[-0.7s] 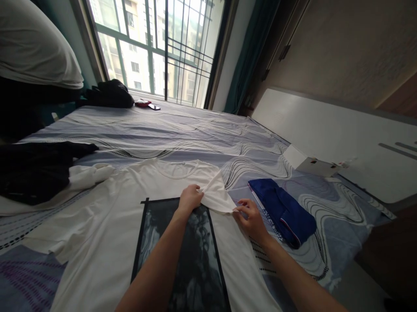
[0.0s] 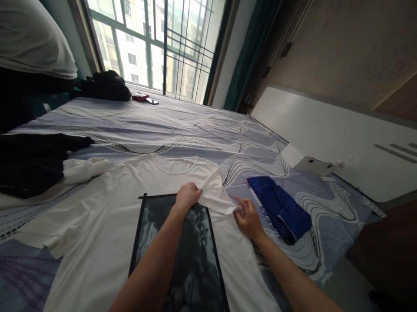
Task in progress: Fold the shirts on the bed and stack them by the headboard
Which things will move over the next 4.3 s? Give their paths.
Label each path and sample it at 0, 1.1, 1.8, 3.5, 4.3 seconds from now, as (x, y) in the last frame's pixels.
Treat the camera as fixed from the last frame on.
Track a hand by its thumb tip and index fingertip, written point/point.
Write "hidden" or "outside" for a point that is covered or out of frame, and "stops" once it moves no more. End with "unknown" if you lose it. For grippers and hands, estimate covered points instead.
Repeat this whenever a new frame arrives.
white T-shirt with black print: (166, 230) (165, 224) (169, 225) (171, 278) (178, 276)
right hand: (237, 211)/(233, 199) (218, 161)/(220, 161) (199, 192)/(201, 179) (147, 283)/(161, 241) (149, 275)/(160, 241)

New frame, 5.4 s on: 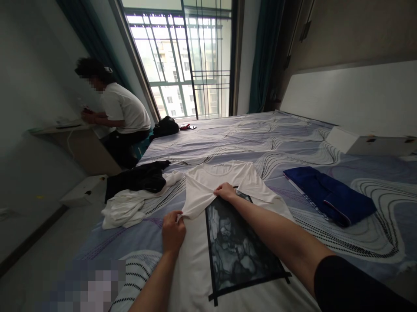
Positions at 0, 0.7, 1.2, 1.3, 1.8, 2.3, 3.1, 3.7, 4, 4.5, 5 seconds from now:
white T-shirt with black print: (231, 238) (231, 239) (231, 238) (232, 237) (238, 237) (237, 239) (233, 214) (232, 219) (234, 220) (236, 222) (237, 223)
right hand: (215, 193)/(216, 193) (203, 194)/(208, 196) (208, 203)/(210, 203) (196, 215)/(199, 218) (193, 209)/(195, 213) (201, 213)/(200, 216) (198, 220)/(197, 220) (199, 221)/(197, 220) (200, 221)/(197, 222) (201, 220)/(199, 222) (201, 220)/(201, 223)

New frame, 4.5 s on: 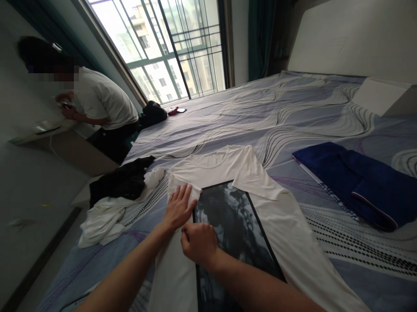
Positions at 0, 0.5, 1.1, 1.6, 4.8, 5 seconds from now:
white T-shirt with black print: (231, 227) (233, 229) (227, 235) (228, 236) hidden hidden
right hand: (185, 234)/(184, 235) (185, 234)/(186, 236) (236, 183)/(230, 182) (232, 179)/(231, 179) unknown

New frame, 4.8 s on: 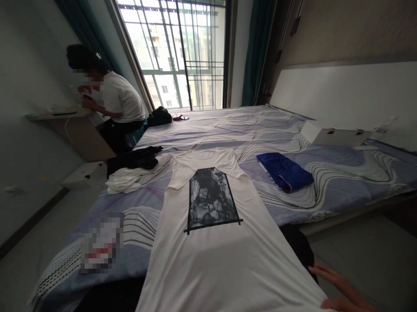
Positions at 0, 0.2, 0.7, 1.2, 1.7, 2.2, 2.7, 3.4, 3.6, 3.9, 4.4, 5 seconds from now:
white T-shirt with black print: hidden hidden hidden (205, 221) (206, 202) (205, 183) (207, 187) (206, 187) (205, 187) (205, 187) (206, 212) (206, 207)

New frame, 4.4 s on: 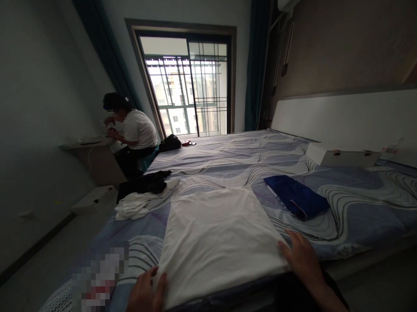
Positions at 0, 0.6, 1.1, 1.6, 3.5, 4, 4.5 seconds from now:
left hand: (166, 272)/(162, 268) (195, 215)/(194, 207) (190, 205)/(188, 197) (173, 213)/(166, 208) unknown
right hand: (279, 240)/(281, 231) (221, 214)/(224, 202) (230, 197)/(232, 189) (253, 203)/(258, 194) (306, 275)/(291, 267) (305, 271)/(302, 269) (288, 225)/(285, 226)

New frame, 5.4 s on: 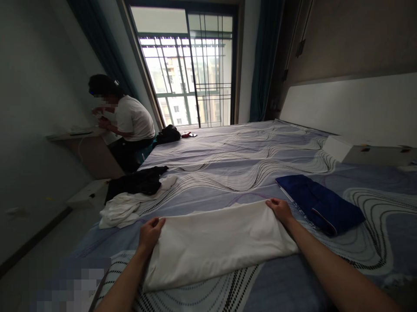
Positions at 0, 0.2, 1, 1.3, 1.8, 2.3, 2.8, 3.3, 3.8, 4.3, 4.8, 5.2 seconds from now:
left hand: (166, 218)/(166, 220) (166, 216)/(166, 217) (204, 228)/(203, 215) (187, 224)/(184, 213) (165, 219)/(163, 219) (162, 216)/(162, 218) (167, 217)/(166, 215) (204, 223)/(203, 211) (167, 218)/(166, 220) (195, 223)/(195, 211) (170, 232)/(170, 219) (149, 235)/(155, 226)
right hand: (267, 201)/(266, 203) (267, 200)/(266, 201) (220, 227)/(222, 211) (246, 210)/(250, 200) (266, 201)/(266, 200) (267, 198)/(267, 199) (264, 197)/(265, 198) (217, 228)/(218, 213) (224, 224)/(228, 208) (224, 224)/(226, 208) (252, 214)/(256, 203) (249, 222)/(247, 209)

